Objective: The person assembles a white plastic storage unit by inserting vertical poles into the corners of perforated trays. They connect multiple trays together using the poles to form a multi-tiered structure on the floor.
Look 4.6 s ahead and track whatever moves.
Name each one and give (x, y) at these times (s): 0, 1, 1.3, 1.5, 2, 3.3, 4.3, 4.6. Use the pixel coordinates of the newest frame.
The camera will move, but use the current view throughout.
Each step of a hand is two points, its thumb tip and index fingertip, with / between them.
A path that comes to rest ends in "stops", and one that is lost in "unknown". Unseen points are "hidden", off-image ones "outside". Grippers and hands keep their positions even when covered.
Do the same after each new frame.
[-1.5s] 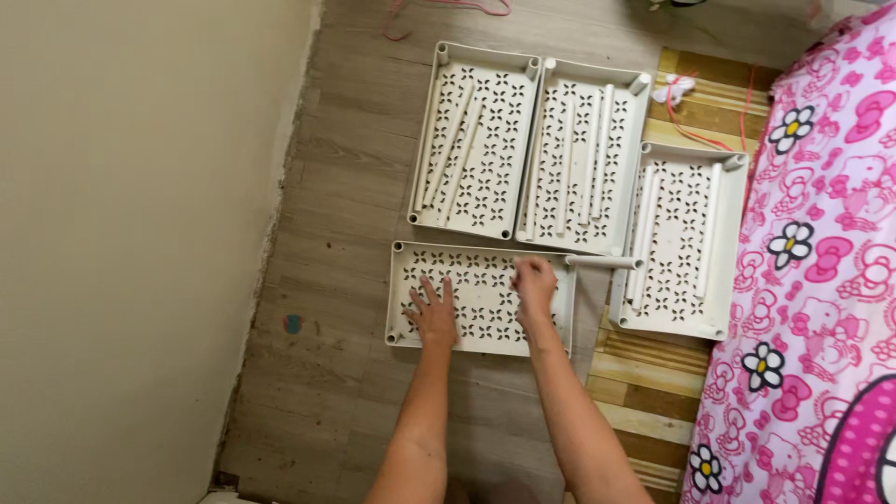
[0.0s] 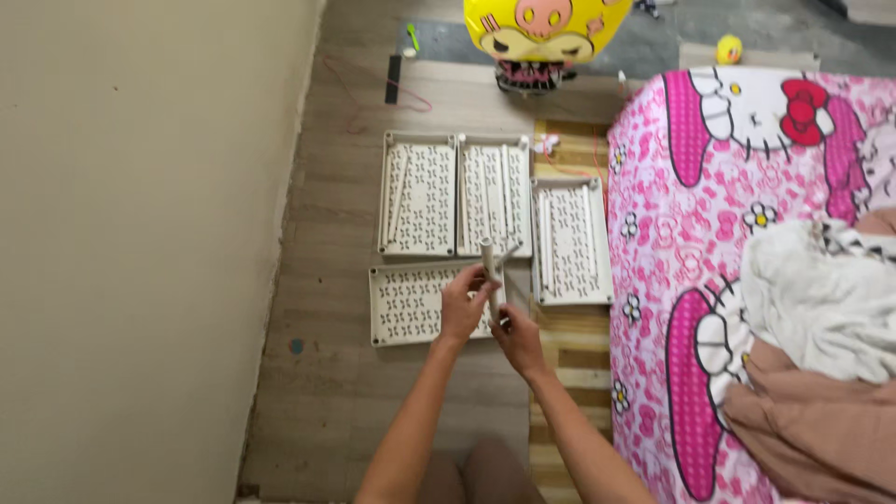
white plastic pole: (491, 281) (520, 309) (513, 313) (509, 311) (503, 302) (501, 313) hidden hidden
left hand: (499, 288)/(486, 263) (472, 338)/(470, 317) (509, 324)/(506, 308) (514, 305)/(524, 312) (502, 333)/(480, 302) (463, 326)/(467, 314) (398, 321)/(396, 285) (396, 321)/(396, 285)
right hand: (490, 321)/(497, 308) (534, 316)/(534, 311) (531, 334)/(530, 329) (526, 332)/(525, 330) (517, 312)/(520, 318) (494, 312)/(495, 318) (395, 236)/(385, 228) (387, 234)/(391, 227)

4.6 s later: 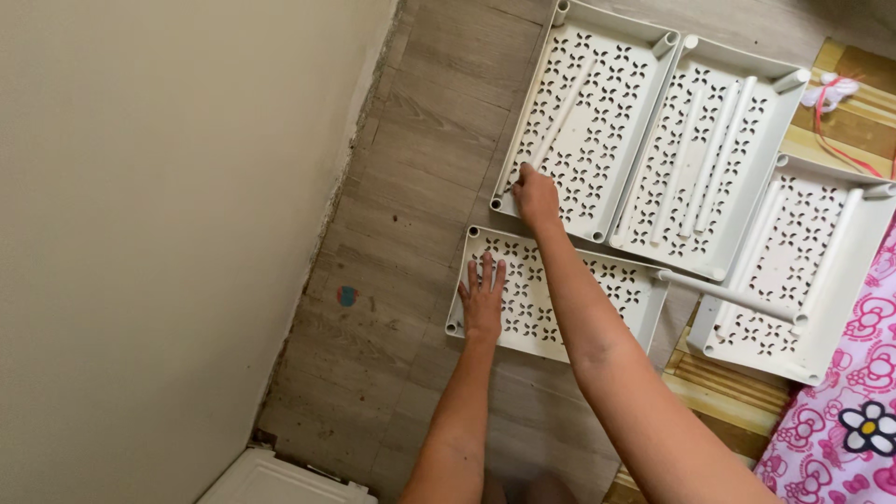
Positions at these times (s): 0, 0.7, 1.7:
white perforated plastic tray: (554, 298) (612, 363) (613, 412)
white plastic pole: (561, 115) (617, 331) (691, 460)
left hand: (486, 310)/(501, 262) (591, 347)/(606, 320) (498, 399)/(501, 363)
right hand: (512, 187)/(521, 177) (592, 409)/(592, 379) (694, 439)/(690, 412)

